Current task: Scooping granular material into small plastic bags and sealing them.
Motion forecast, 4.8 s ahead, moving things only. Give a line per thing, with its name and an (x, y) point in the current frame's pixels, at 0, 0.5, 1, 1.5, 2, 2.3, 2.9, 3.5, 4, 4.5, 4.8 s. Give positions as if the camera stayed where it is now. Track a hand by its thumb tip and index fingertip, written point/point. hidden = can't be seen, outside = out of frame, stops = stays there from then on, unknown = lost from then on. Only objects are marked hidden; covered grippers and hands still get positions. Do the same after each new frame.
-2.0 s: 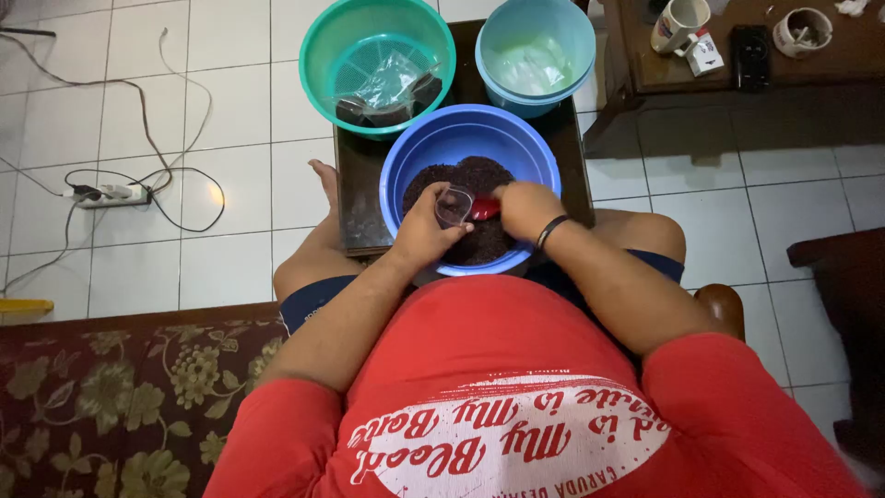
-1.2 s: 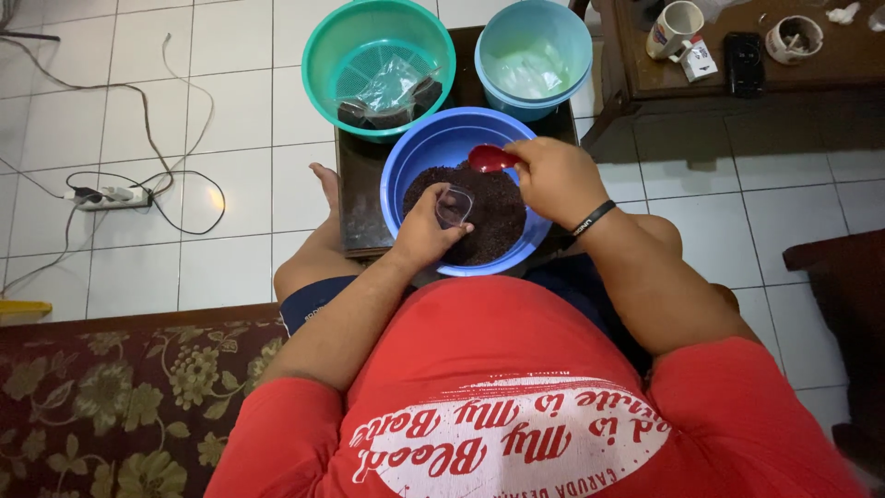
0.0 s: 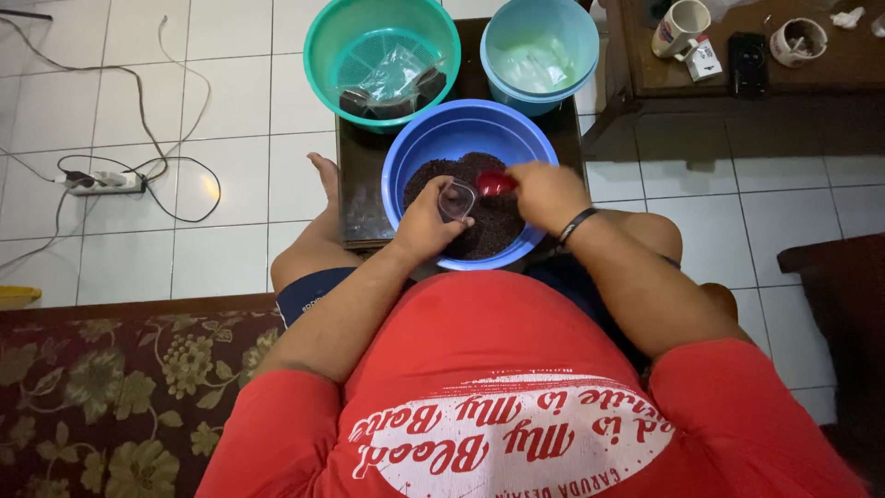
red plastic spoon: (499, 183) (496, 180) (499, 164) (486, 169) (498, 135) (490, 193) (488, 152) (491, 185) (496, 153) (485, 205) (493, 155)
left hand: (472, 222)/(450, 182) (472, 221)/(450, 182) (470, 218)/(452, 180) (470, 209)/(455, 171) stops
right hand: (518, 191)/(515, 183) (514, 189)/(507, 175) (521, 174)/(510, 161) (506, 172)/(500, 163) (525, 148)/(512, 131) (509, 195)/(499, 192) (517, 164)/(502, 148) (509, 185)/(502, 180) (523, 165)/(509, 151) (504, 202)/(494, 195) (519, 166)/(506, 151)

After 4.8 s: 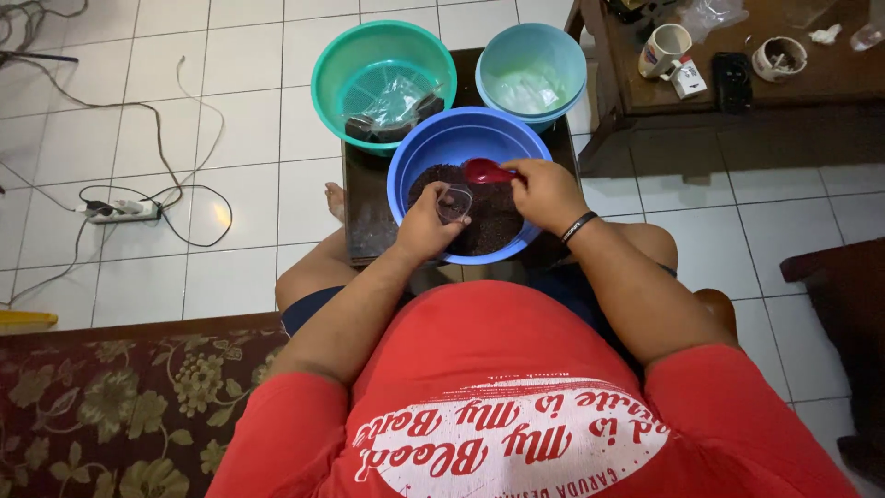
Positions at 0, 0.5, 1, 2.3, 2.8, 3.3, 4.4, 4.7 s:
red plastic spoon: (489, 172) (485, 216) (493, 173) (487, 161) (488, 210) (488, 164) (490, 165) (486, 213)
right hand: (515, 181)/(502, 168) (503, 217)/(496, 213) (516, 182)/(506, 169) (512, 173)/(502, 160) (501, 207)/(497, 205) (510, 173)/(502, 161) (512, 176)/(503, 164) (500, 215)/(497, 214)

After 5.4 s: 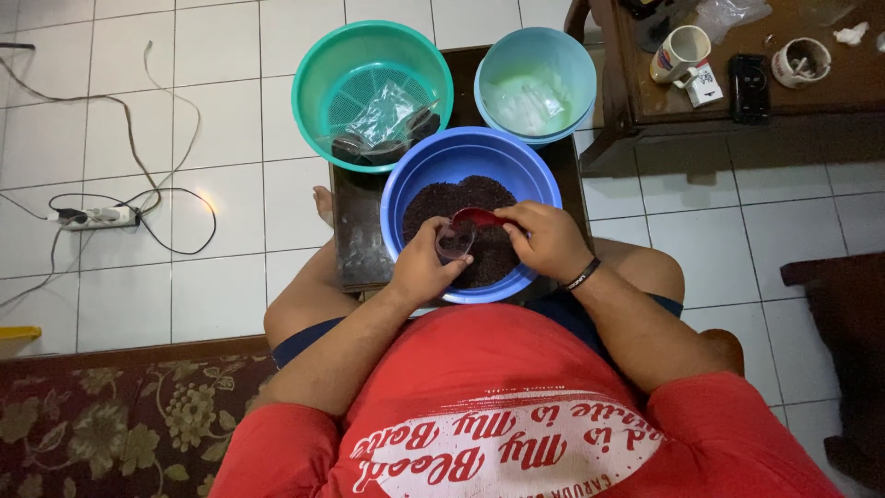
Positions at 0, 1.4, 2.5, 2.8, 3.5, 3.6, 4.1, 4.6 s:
red plastic spoon: (481, 217) (486, 205) (485, 210) (484, 219) (482, 245) (485, 228) (487, 215) (482, 255)
right hand: (506, 225)/(494, 212) (509, 213)/(500, 200) (509, 218)/(500, 206) (505, 225)/(497, 215) (497, 240)/(490, 230) (503, 229)/(495, 216) (507, 219)/(497, 205) (502, 247)/(496, 240)

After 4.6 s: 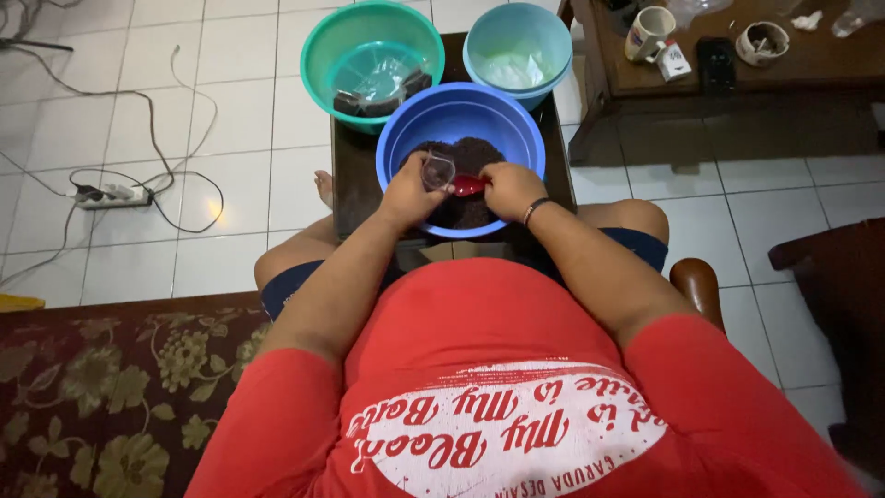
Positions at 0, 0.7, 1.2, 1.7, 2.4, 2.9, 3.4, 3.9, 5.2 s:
red plastic spoon: (469, 185) (471, 225) (466, 218) (469, 180) (469, 208) (466, 215) (465, 208) (470, 216) (470, 216)
small clear plastic cup: (438, 173) (432, 193) stops
left hand: (451, 188)/(432, 159) (448, 212)/(429, 183) (443, 206)/(424, 178) stops
right hand: (488, 184)/(483, 182) (488, 224)/(487, 217) (486, 221)/(483, 215) (491, 189)/(481, 179) (491, 207)/(480, 202) (487, 216)/(477, 206) (484, 210)/(477, 202) (501, 183)/(496, 174) (532, 248)/(541, 246)

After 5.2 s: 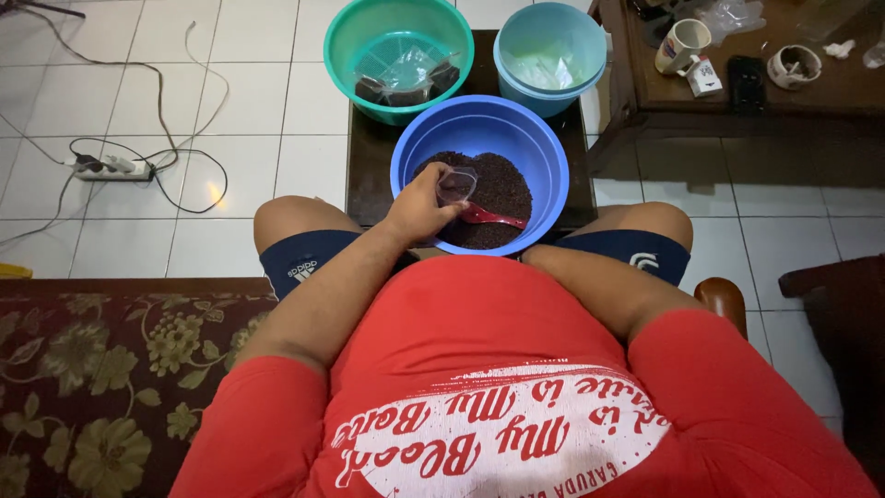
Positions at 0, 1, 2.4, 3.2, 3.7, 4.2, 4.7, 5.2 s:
red plastic spoon: (489, 216) (489, 216) (483, 214) (493, 162) (489, 198) (494, 161) (487, 200) (494, 161)
right hand: (551, 255)/(558, 254) (539, 178)/(535, 176) (501, 213)/(493, 208) (513, 178)/(505, 163) (511, 202)/(504, 196) (512, 178)/(507, 159) (507, 202)/(500, 199) (514, 176)/(507, 160)

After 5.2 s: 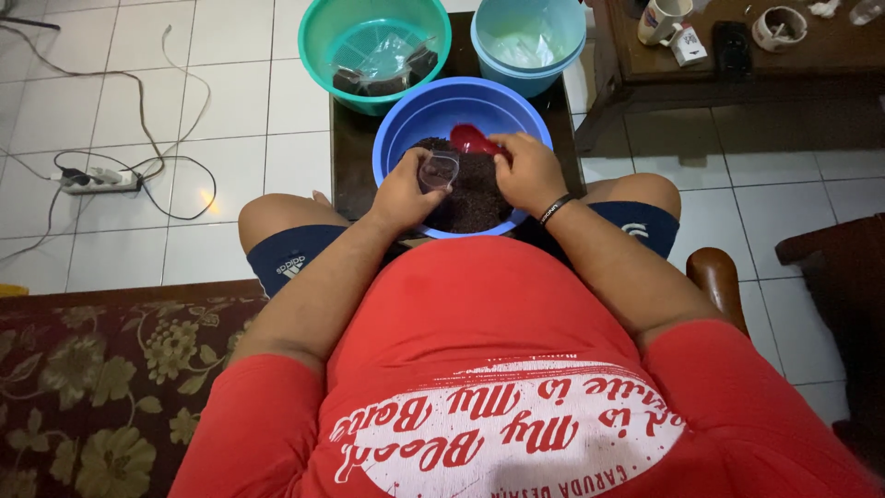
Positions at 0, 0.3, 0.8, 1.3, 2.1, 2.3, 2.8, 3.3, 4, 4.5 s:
red plastic spoon: (474, 141) (472, 202) (475, 139) (473, 200) (473, 147) (475, 196) (483, 136) (478, 178) (481, 135) (474, 198)
right hand: (497, 155)/(488, 140) (488, 199)/(486, 196) (495, 154)/(487, 137) (493, 197)/(487, 195) (498, 157)/(489, 145) (498, 194)/(491, 191) (504, 150)/(497, 137) (499, 177)/(492, 173) (501, 152)/(495, 137) (495, 196)/(489, 193)

